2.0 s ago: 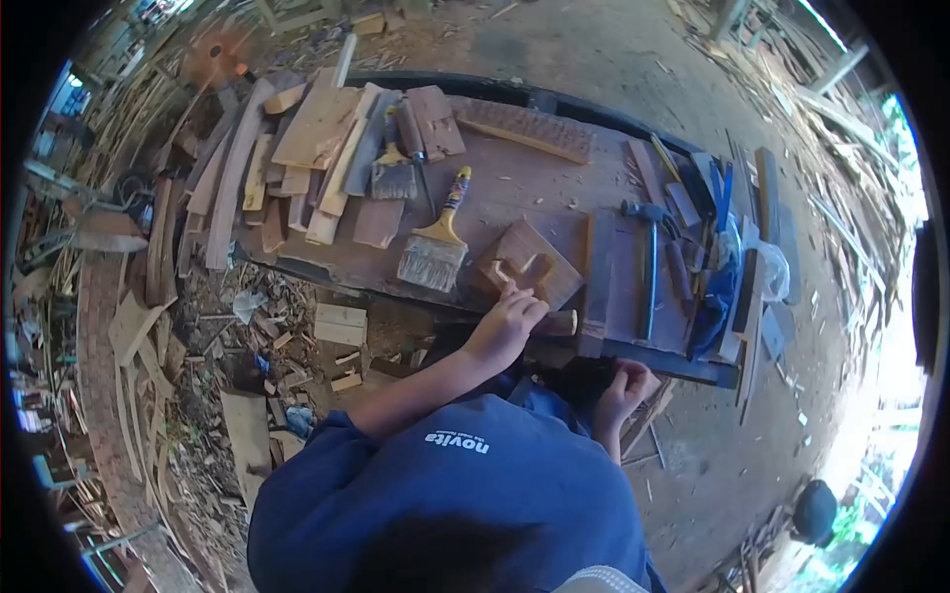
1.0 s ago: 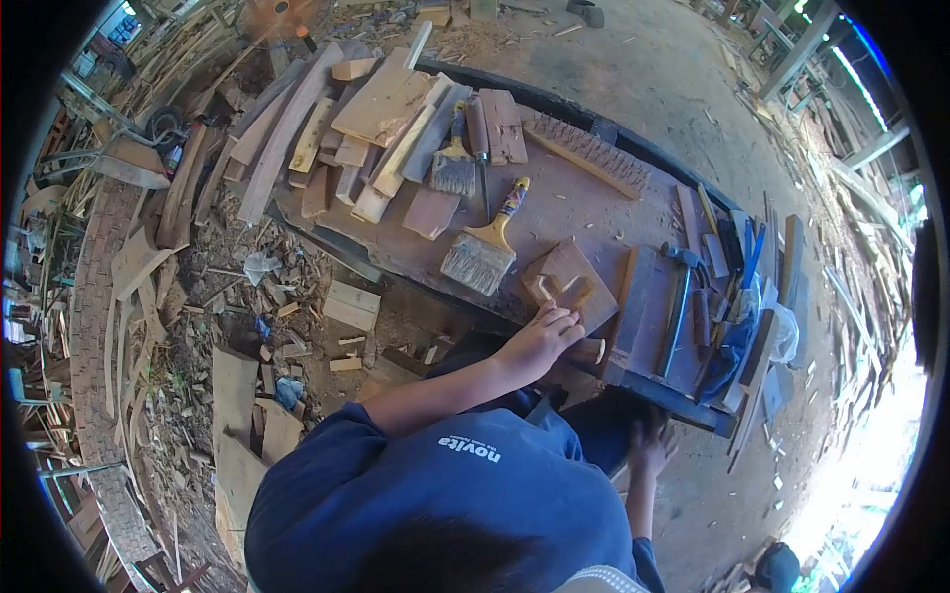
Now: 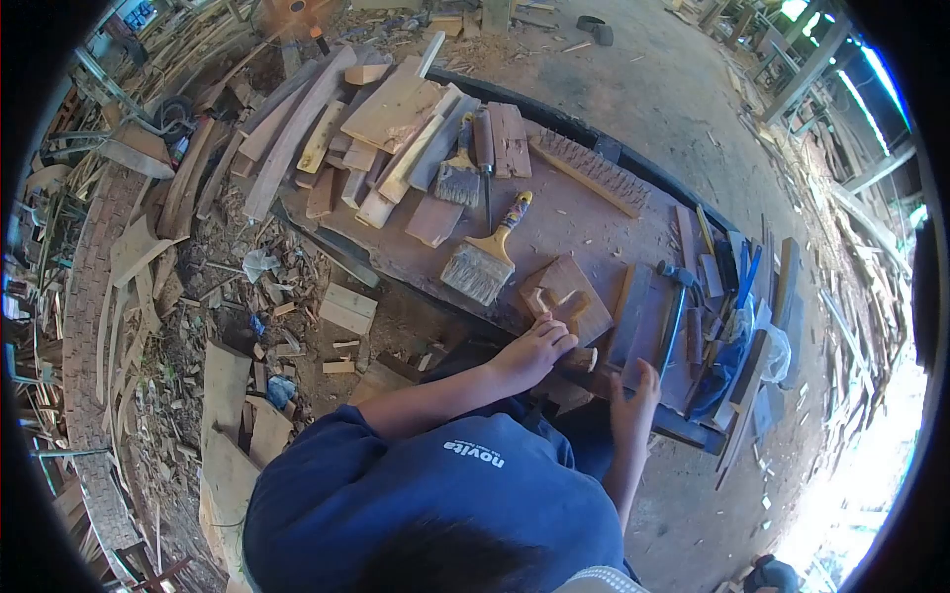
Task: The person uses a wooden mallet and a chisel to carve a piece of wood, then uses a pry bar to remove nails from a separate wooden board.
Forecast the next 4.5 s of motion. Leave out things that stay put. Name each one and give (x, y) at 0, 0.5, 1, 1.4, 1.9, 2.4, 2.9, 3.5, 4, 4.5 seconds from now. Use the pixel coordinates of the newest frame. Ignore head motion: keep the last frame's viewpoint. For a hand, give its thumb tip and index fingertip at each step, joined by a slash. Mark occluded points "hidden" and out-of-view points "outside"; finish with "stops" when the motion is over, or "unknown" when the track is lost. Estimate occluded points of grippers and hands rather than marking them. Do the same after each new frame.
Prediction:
wooden-handled chisel: (573, 359) (575, 358) (582, 358) (626, 390) (644, 412) (639, 412) (649, 419) (632, 278) (621, 277) (623, 275)
flat wooden stick mallet: (628, 323) (628, 323) (622, 352) (637, 338) (633, 343) (634, 342) (632, 349) (620, 379) stops
left hand: (551, 362)/(573, 340) (553, 361)/(572, 342) (561, 367)/(579, 345) (621, 401)/(633, 379) (638, 417)/(654, 400) (635, 418)/(649, 403) (644, 421)/(655, 407) (636, 299)/(636, 288) (628, 308)/(624, 304) (642, 303)/(634, 282)
right hand: (619, 376)/(640, 362) (584, 389)/(627, 370) (596, 403)/(619, 379) (606, 394)/(601, 384) (606, 395)/(596, 387) (605, 397)/(597, 389) (601, 403)/(595, 395) stops

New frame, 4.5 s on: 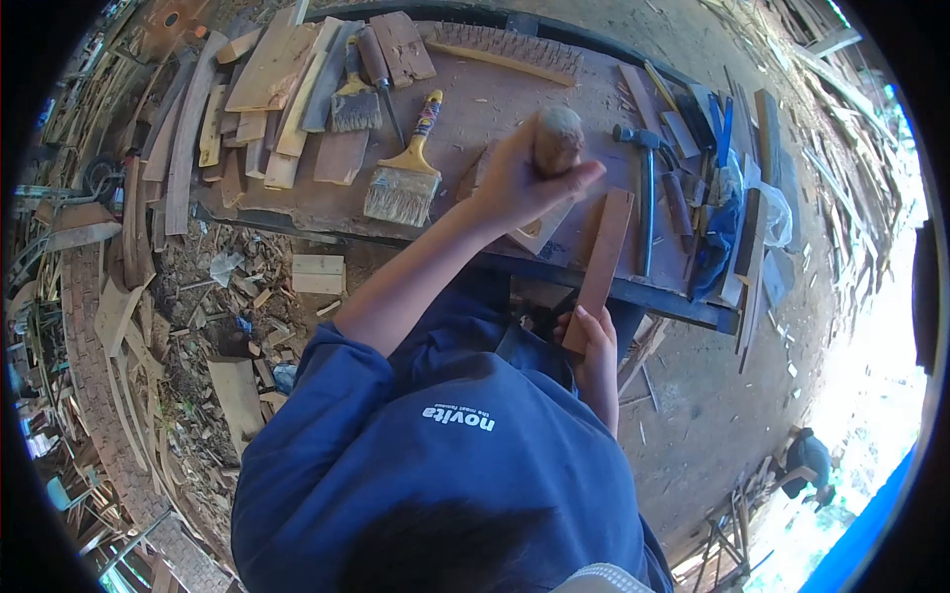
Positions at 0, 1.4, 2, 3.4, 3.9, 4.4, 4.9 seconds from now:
wooden-handled chisel: (555, 145) (545, 153) (545, 148) (567, 157) (634, 177) (646, 205) (644, 212)
flat wooden stick mallet: (600, 270) (602, 273) (603, 271) (603, 270) (841, 301) (788, 259) (794, 268)
left hand: (590, 174)/(573, 150) (571, 152)/(558, 160) (576, 157)/(560, 150) (596, 170)/(576, 148) (647, 196)/(631, 159) (655, 225)/(639, 189) (649, 231)/(635, 188)
right hand: (581, 309)/(579, 300) (584, 311)/(580, 307) (585, 310)/(582, 306) (581, 308)/(578, 303) (784, 329)/(773, 299) (746, 341)/(731, 345) (794, 395)/(778, 379)

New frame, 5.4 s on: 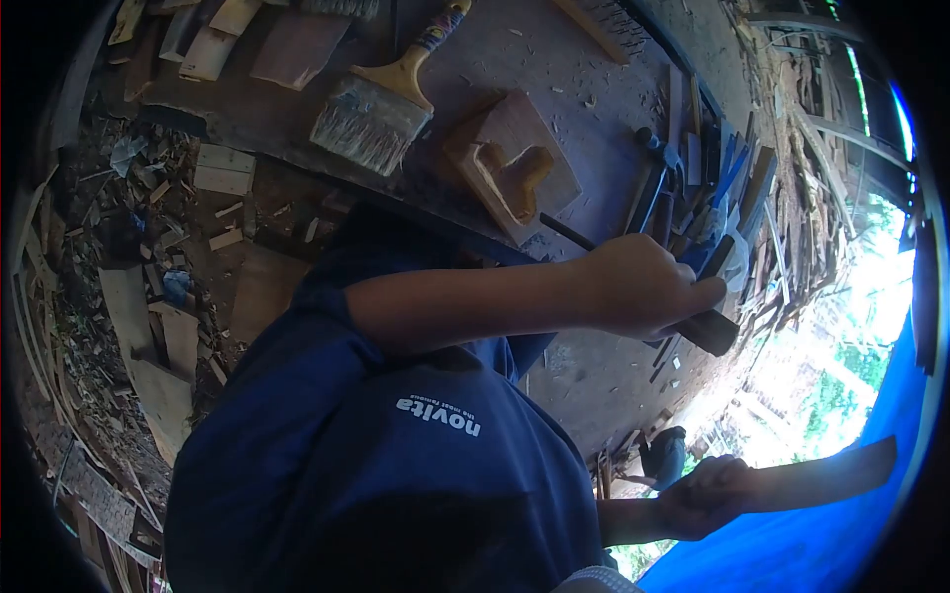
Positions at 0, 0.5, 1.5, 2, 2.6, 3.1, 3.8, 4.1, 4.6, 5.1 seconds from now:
wooden-handled chisel: (683, 319) (681, 297) (679, 293) (685, 281) (683, 271) (681, 266) (684, 244) (673, 182) (574, 80) (685, 268)
flat wooden stick mallet: (802, 483) (797, 470) (810, 460) (815, 435) (733, 347) (811, 411) (821, 433) (799, 421) (765, 447) (773, 447)
left hand: (675, 326)/(691, 297) (668, 312)/(688, 275) (670, 306)/(690, 268) (677, 299)/(692, 250) (672, 289)/(682, 247) (676, 282)/(687, 233) (678, 257)/(684, 221) (680, 201)/(672, 160) (603, 92)/(582, 101) (693, 283)/(695, 252)
right hand: (746, 502)/(726, 486) (744, 492)/(725, 468) (745, 478)/(752, 449) (742, 478)/(747, 477) (719, 468)/(711, 449) (708, 435)/(712, 422) (737, 474)/(735, 453) (754, 461)/(746, 438) (717, 474)/(717, 453) (725, 478)/(721, 450)

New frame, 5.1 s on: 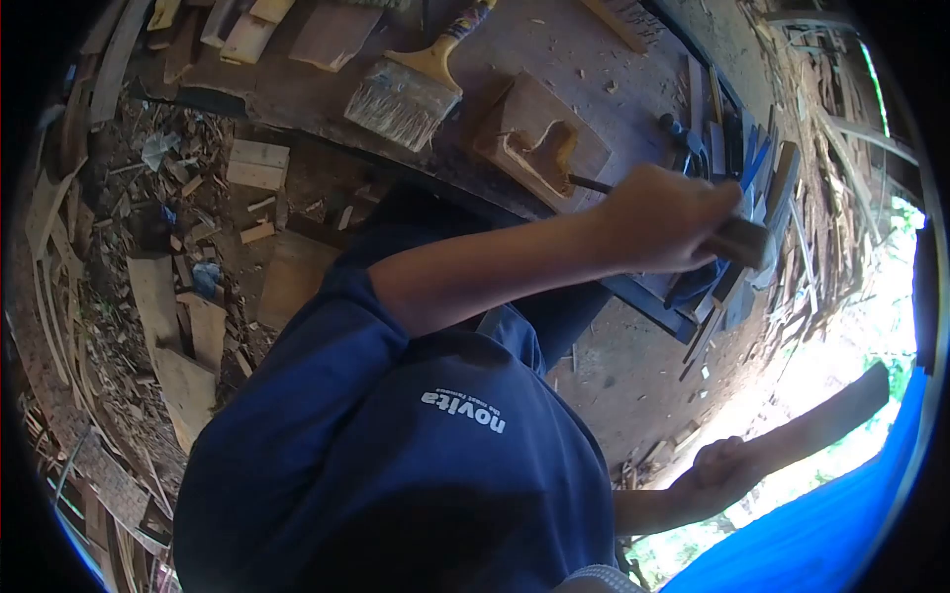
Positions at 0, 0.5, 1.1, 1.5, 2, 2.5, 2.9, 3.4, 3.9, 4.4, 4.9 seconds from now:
wooden-handled chisel: (710, 234) (721, 217) (726, 205) (721, 195) (718, 187) (613, 323) (513, 187) (514, 185) (514, 183) (608, 138) (715, 37)
flat wooden stick mallet: (805, 434) (831, 413) (816, 286) (831, 293) (808, 277) (789, 348) (654, 222) (655, 201) stops
carved wooden block: (540, 144) (540, 144) (540, 144) (540, 144) (540, 144) (540, 144) (540, 144) (540, 144) (542, 144) (567, 165) (579, 131)
left hand: (719, 251)/(718, 215) (719, 230)/(721, 192) (724, 218)/(718, 180) (724, 207)/(714, 167) (725, 201)/(712, 161) (584, 324)/(616, 300) (512, 196)/(524, 151) (528, 195)/(520, 155) (531, 196)/(521, 162) (607, 172)/(586, 117) (726, 112)/(709, 52)
right hand: (756, 469)/(752, 441) (768, 460)/(761, 429) (754, 374)/(745, 366) (758, 369)/(763, 358) (771, 355)/(767, 351) (731, 399)/(741, 387) (631, 275)/(656, 276) (571, 215)/(587, 179) (567, 218)/(588, 179) (592, 221)/(634, 191) (609, 224)/(641, 193)

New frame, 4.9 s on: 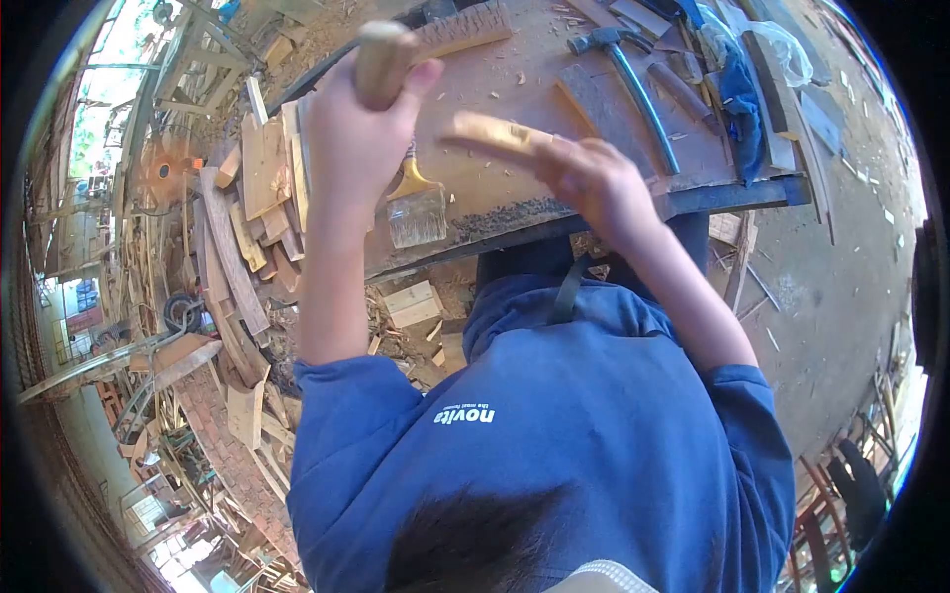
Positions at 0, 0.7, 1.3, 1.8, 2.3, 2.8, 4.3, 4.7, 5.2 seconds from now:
wooden-handled chisel: (380, 71) (665, 265) (670, 225) (681, 212) (681, 204) (681, 201) (674, 203) (665, 203) (655, 201)
flat wooden stick mallet: (606, 122) (606, 122) (607, 137) (811, 236) (723, 242) (735, 236) (791, 238) (746, 226) (698, 226)
carved wooden block: (502, 141) (499, 186) stops
left hand: (441, 76)/(406, 64) (661, 276)/(670, 248) (671, 239)/(674, 205) (678, 227)/(669, 203) (672, 217)/(663, 200) (668, 216)/(658, 193) (655, 219)/(645, 196) (649, 217)/(641, 200) (639, 210)/(629, 195)
right hand: (557, 180)/(539, 143) (630, 196)/(640, 166) (644, 198)/(647, 173) (818, 310)/(807, 255) (736, 311)/(743, 295) (773, 305)/(761, 297) (801, 284)/(794, 255) (753, 281)/(747, 264) (718, 274)/(723, 262)

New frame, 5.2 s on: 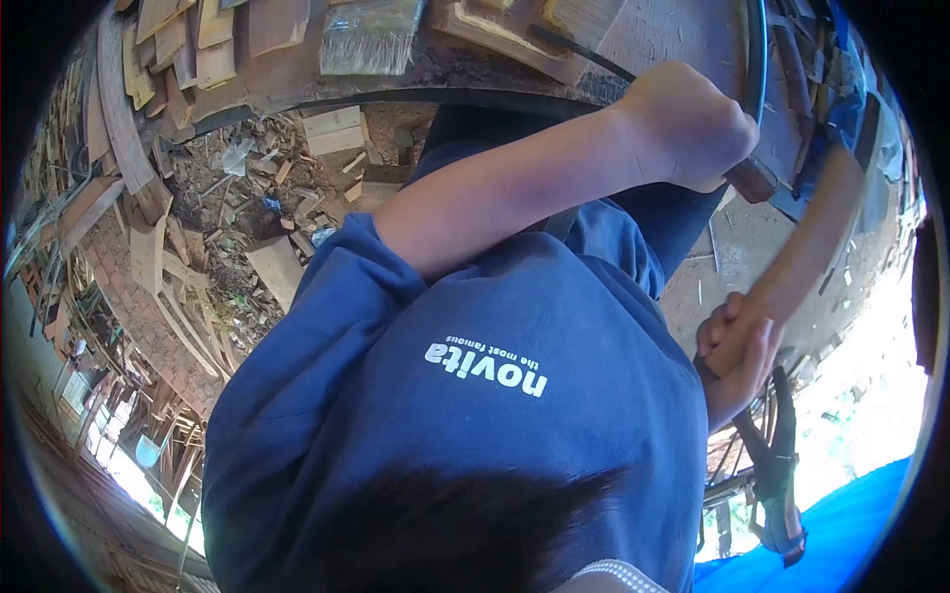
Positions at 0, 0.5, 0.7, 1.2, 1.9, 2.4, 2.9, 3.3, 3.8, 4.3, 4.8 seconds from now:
wooden-handled chisel: (736, 169) (753, 196) (746, 186) (751, 177) (567, 485) outside outside outside outside outside (605, 300)
flat wooden stick mallet: (794, 267) (800, 284) (807, 284) (779, 283) (815, 162) (732, 89) (712, 61) (681, 35) stops
carved wooden block: (527, 25) (527, 25) (527, 25) (527, 25) (527, 25) (527, 25) (527, 25) (527, 25) (527, 25) outside outside
left hand: (710, 163)/(709, 139) (724, 185)/(728, 159) (719, 181)/(725, 151) (721, 177)/(729, 142) (697, 546)/(718, 508) outside outside outside outside outside (637, 359)/(651, 305)
right hand: (771, 316)/(768, 289) (775, 329)/(774, 290) (767, 334)/(767, 295) (738, 342)/(746, 299) (753, 226)/(790, 222) (689, 155)/(742, 142) (679, 122)/(734, 113) (649, 83)/(693, 60) (521, 42)/outside (552, 43)/outside (595, 229)/(580, 146)

